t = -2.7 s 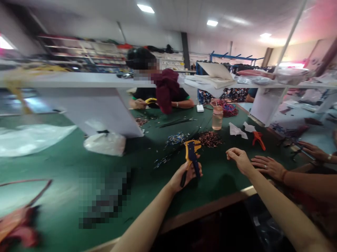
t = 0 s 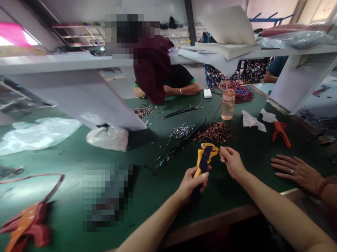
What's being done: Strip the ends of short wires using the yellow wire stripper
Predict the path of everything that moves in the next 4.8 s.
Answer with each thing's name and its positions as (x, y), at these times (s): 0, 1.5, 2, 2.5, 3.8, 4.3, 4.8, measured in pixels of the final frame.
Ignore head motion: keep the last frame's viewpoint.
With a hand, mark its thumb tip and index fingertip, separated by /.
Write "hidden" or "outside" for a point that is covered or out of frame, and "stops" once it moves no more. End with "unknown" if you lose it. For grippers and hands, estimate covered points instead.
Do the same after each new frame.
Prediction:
yellow and navy wire stripper: (205, 157) (185, 151) (192, 160) (194, 158) (184, 150) stops
short thin wire: (219, 148) hidden (205, 158) (203, 162) stops
left hand: (208, 176)/(211, 171) (186, 171)/(197, 158) (188, 177)/(201, 169) (190, 174)/(200, 166) (190, 164)/(196, 155) (187, 164)/(193, 154) (187, 164)/(194, 153)
right hand: (220, 148)/(221, 154) (212, 153)/(204, 158) (203, 159)/(205, 164) (203, 162)/(204, 166) (204, 162)/(199, 164) (205, 162)/(204, 165) (206, 162)/(205, 167)

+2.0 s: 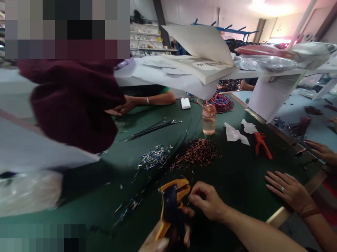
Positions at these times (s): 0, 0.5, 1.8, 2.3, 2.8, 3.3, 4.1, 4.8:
yellow and navy wire stripper: (171, 203) (173, 200) (158, 197) (151, 198) (154, 197) (154, 200) (177, 199) (175, 199)
short thin wire: (189, 195) (187, 200) (187, 198) (189, 200) (189, 200) (184, 202) (195, 189) (189, 199)
left hand: (166, 234)/(184, 209) (169, 231)/(183, 207) (167, 219)/(177, 197) (163, 221)/(172, 197) (164, 219)/(173, 194) (165, 220)/(173, 196) (185, 240)/(192, 202) (186, 235)/(192, 203)
right hand: (187, 199)/(189, 203) (186, 202)/(188, 204) (187, 202)/(182, 203) (190, 201)/(189, 203) (190, 202)/(190, 207) (186, 207)/(184, 203) (197, 191)/(195, 191) (192, 198)/(189, 202)

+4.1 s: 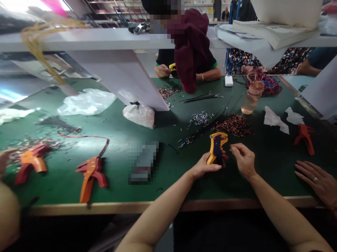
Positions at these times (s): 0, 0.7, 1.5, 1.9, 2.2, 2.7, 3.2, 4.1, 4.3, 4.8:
yellow and navy wire stripper: (217, 146) (216, 145) (211, 142) (210, 142) (214, 144) (213, 143) (216, 145) (219, 151) (219, 151) (223, 150)
left hand: (220, 168)/(226, 153) (221, 166)/(225, 154) (218, 161)/(220, 152) (214, 163)/(221, 150) (217, 164)/(223, 151) (216, 163)/(223, 150) (210, 159)/(223, 154) (219, 171)/(225, 163) (220, 171)/(225, 164) (225, 167)/(226, 162)

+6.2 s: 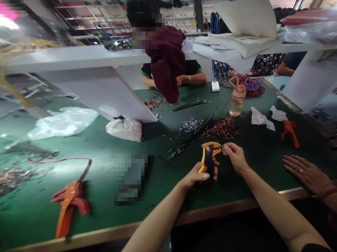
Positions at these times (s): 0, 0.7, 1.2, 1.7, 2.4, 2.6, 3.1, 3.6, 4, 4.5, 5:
yellow and navy wire stripper: (209, 155) (210, 157) (212, 156) (211, 156) (202, 150) (202, 150) (206, 153) stops
short thin wire: (222, 146) (222, 146) (222, 145) (221, 143) (223, 144) (217, 149) (212, 155) stops
left hand: (207, 178)/(217, 166) (214, 174)/(217, 168) (217, 173)/(218, 166) (217, 175)/(217, 166) (208, 169)/(213, 155) (210, 169)/(213, 155) (214, 173)/(216, 167) (215, 170)/(213, 170) (216, 170)/(213, 169) (215, 172)/(213, 170) (213, 172)/(215, 166)
right hand: (222, 146)/(222, 149) (222, 145)/(222, 151) (221, 143)/(222, 149) (222, 142)/(223, 148) (224, 146)/(221, 146) (219, 152)/(215, 152) (215, 155)/(211, 156) stops

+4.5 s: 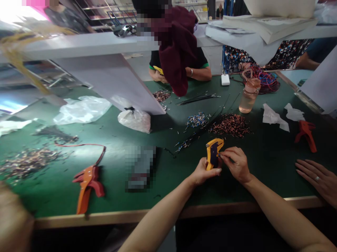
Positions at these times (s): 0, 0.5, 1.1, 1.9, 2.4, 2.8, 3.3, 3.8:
yellow and navy wire stripper: (213, 152) (213, 151) (183, 144) (206, 145) (219, 152) (220, 148) (217, 142) (243, 149)
short thin wire: (219, 153) (220, 153) (218, 144) hidden hidden hidden hidden hidden
left hand: (222, 171)/(220, 169) (220, 171)/(222, 164) (195, 145)/(194, 143) (215, 159)/(215, 149) (228, 172)/(222, 147) (227, 172)/(221, 146) (217, 156)/(223, 150) (235, 164)/(239, 155)
right hand: (221, 154)/(218, 156) (223, 153)/(220, 155) (217, 142)/(216, 143) (212, 173)/(214, 147) unknown

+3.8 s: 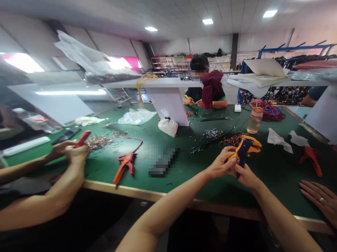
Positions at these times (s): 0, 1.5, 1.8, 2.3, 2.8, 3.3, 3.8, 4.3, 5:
yellow and navy wire stripper: (244, 151) (257, 144) (256, 145) (249, 147) (246, 145) (240, 148) (238, 151) (236, 152) (235, 150)
short thin wire: hidden hidden hidden (232, 159) (219, 148) (222, 152) (225, 153) (231, 162) (231, 159)
left hand: (236, 160)/(241, 158) (224, 157)/(225, 159) (215, 153)/(216, 155) (230, 157)/(233, 164) (217, 147)/(217, 149) (222, 152)/(221, 154) (224, 151)/(223, 155) (232, 162)/(232, 168) (231, 160)/(230, 163)
right hand: (235, 165)/(226, 160) (245, 154)/(241, 146) (245, 154)/(243, 146) (238, 159)/(234, 150) (239, 159)/(235, 154) (235, 163)/(231, 157) (232, 165)/(231, 158) (229, 167)/(232, 155) (231, 163)/(235, 151)

